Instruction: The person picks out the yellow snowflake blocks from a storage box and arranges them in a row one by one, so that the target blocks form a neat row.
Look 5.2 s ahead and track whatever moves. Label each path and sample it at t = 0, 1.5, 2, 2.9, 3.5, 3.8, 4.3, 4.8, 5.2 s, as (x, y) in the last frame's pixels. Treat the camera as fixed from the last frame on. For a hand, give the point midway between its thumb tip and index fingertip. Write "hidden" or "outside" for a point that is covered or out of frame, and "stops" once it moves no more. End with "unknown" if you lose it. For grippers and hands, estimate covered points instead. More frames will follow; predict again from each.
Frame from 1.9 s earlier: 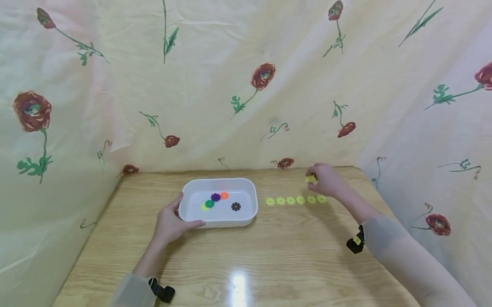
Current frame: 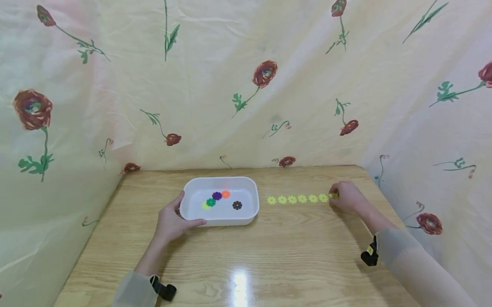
right hand: (340, 197) (309, 176) (285, 171) (249, 174) (234, 179) (227, 187) (214, 196) (211, 206) (213, 208)

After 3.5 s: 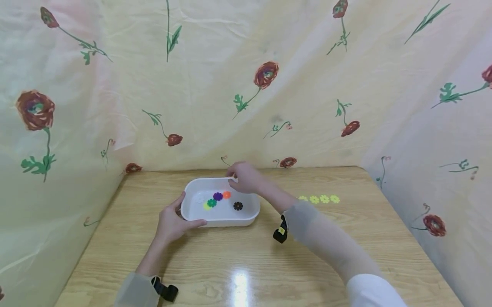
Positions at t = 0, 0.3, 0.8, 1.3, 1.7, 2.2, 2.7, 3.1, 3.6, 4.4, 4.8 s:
yellow snowflake block: (207, 206) (207, 206) (207, 206) (207, 206) (207, 205) (209, 207) (210, 207) (206, 204) (209, 197) (237, 186) (249, 184)
right hand: (235, 180) (228, 187) (215, 197) (211, 207) (214, 209) (216, 208) (219, 208) (214, 206) (215, 199) (243, 189) (255, 188)

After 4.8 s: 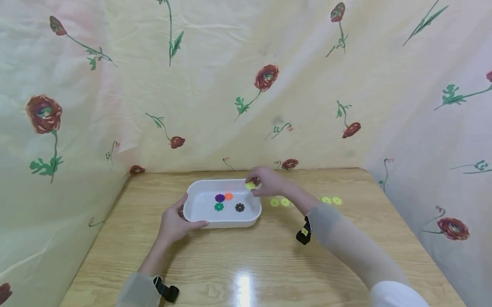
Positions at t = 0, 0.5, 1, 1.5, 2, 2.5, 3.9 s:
yellow snowflake block: (251, 185) (260, 182) (269, 183) (281, 185) (299, 186) (311, 187) (337, 192)
right hand: (257, 189) (265, 186) (275, 185) (288, 186) (305, 187) (318, 188) (344, 194)

